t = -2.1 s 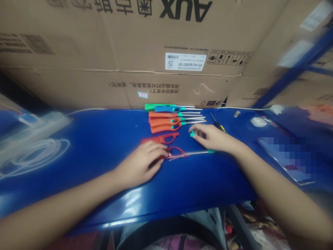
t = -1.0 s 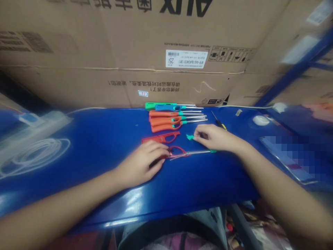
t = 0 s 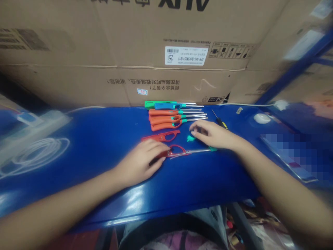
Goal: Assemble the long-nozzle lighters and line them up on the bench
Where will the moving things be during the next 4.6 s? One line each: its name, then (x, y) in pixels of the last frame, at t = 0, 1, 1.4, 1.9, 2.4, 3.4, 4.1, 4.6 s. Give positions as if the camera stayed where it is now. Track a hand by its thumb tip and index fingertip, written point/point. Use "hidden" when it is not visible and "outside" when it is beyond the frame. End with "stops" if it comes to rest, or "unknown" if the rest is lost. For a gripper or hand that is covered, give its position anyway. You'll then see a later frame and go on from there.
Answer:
green plastic trigger: (191, 138) (174, 153) (173, 153) (172, 153) (172, 153) (174, 156) stops
right hand: (192, 135)/(191, 133) (182, 155)/(181, 156) (180, 155)/(181, 157) (178, 156)/(182, 158) (181, 156)/(182, 159) (211, 113)/(209, 115) (228, 114)/(231, 111) (231, 116)/(236, 108)

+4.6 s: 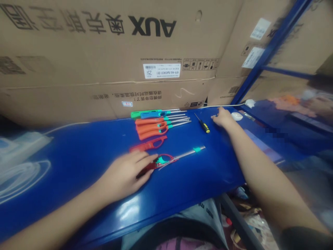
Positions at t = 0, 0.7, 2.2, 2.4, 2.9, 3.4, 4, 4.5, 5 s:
left hand: (150, 170)/(158, 158) (161, 170)/(163, 156) (152, 164)/(158, 163) (152, 164)/(158, 161) (152, 165)/(159, 162) (152, 164)/(158, 162) (152, 164)/(159, 162) (153, 165)/(160, 161) (154, 167)/(161, 162)
right hand: (211, 118)/(214, 110) (160, 160)/(161, 152) (166, 161)/(165, 162) (165, 161)/(168, 162) (166, 160)/(165, 162) stops

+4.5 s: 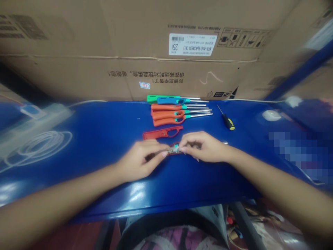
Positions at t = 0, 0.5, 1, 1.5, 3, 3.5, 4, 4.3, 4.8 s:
left hand: (166, 155)/(174, 152) (167, 157)/(175, 153) (167, 156)/(175, 152) (168, 153)/(175, 149) (169, 153)/(175, 150) (169, 152)/(174, 151) (168, 151)/(173, 150) (164, 152)/(171, 147) (164, 149)/(169, 146)
right hand: (179, 150)/(181, 153) (181, 150)/(182, 154) (180, 150)/(181, 153) (178, 146)/(181, 148) (178, 148)/(180, 150) (178, 148)/(181, 149) (177, 146)/(179, 148) (182, 145)/(180, 145) (183, 146)/(176, 140)

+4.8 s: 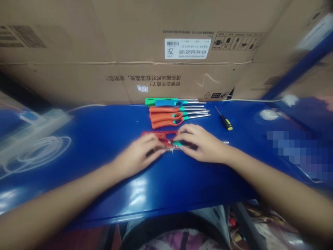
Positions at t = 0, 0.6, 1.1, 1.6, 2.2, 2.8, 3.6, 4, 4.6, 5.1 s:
right hand: (181, 148)/(174, 142) (180, 151)/(173, 146) (180, 153)/(173, 147) (180, 154)/(173, 147) (181, 161)/(167, 151) (181, 158)/(166, 152) (186, 148)/(186, 151) (182, 148)/(180, 144) (182, 158)/(169, 149) (188, 137)/(174, 135)

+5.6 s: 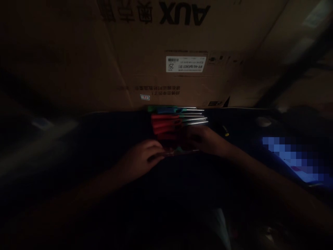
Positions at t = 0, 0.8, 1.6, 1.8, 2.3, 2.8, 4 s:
red lighter casing cover: (171, 141) (169, 146) (169, 150) (171, 151) (172, 149) stops
left hand: (162, 156)/(167, 153) (163, 154)/(167, 143) (163, 156)/(167, 148) (163, 155)/(168, 147) (164, 155)/(168, 147) (164, 155)/(166, 149) (162, 151)/(164, 146)
right hand: (188, 141)/(187, 142) (183, 151)/(178, 141) (183, 155)/(178, 149) (183, 155)/(176, 148) (185, 155)/(179, 149) (184, 152)/(177, 146) (187, 150)/(186, 147)

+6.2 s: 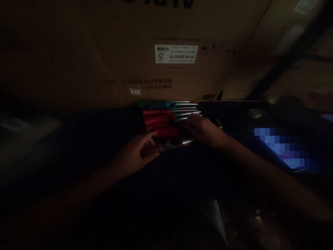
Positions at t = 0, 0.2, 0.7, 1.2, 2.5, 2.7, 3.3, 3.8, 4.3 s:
red lighter casing cover: (170, 132) (171, 131) (171, 132) (171, 132) (173, 131) (169, 137) (162, 147) stops
left hand: (157, 152)/(158, 134) (157, 153)/(160, 136) (158, 152)/(162, 143) (158, 152)/(162, 144) (157, 149)/(161, 135) (156, 146)/(161, 132) (158, 153)/(159, 144) stops
right hand: (185, 126)/(186, 130) (188, 129)/(187, 131) (186, 143)/(186, 146) (185, 146)/(188, 146) (188, 123)/(190, 124) (182, 131)/(183, 133) (177, 150)/(170, 143) stops

